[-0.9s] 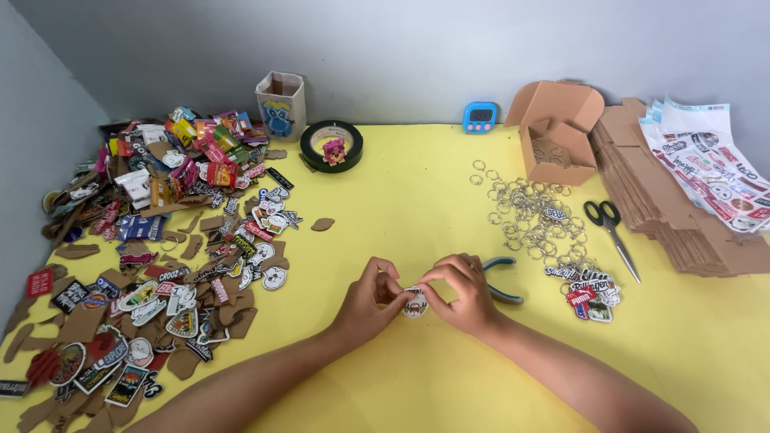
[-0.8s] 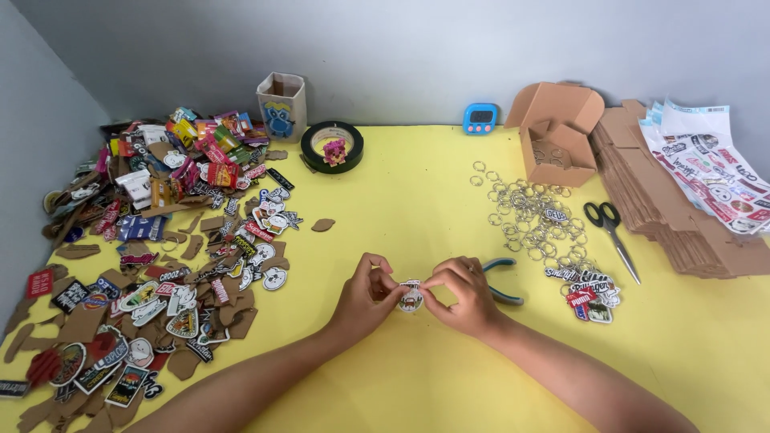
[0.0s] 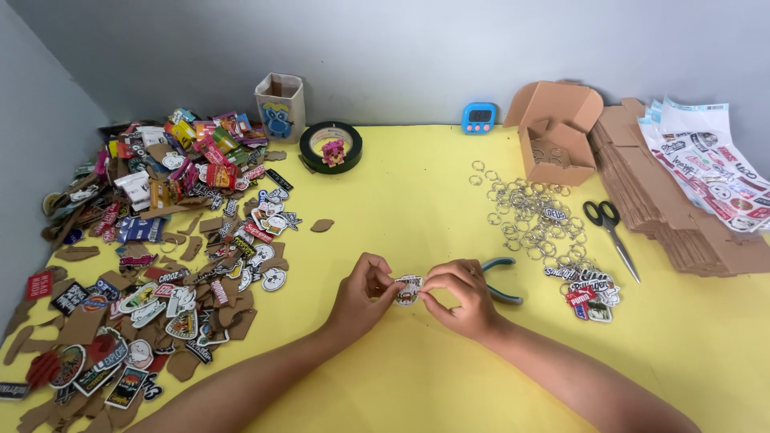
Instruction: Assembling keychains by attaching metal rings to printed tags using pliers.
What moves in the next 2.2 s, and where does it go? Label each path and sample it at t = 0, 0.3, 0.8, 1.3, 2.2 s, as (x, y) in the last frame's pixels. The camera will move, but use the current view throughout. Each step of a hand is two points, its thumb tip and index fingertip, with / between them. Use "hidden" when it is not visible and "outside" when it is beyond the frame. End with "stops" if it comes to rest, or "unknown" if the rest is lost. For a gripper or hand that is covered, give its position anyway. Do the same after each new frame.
left hand: (402, 288)/(386, 274) (411, 303)/(398, 287) (407, 293)/(390, 280) (409, 295)/(392, 281) (408, 297)/(395, 286)

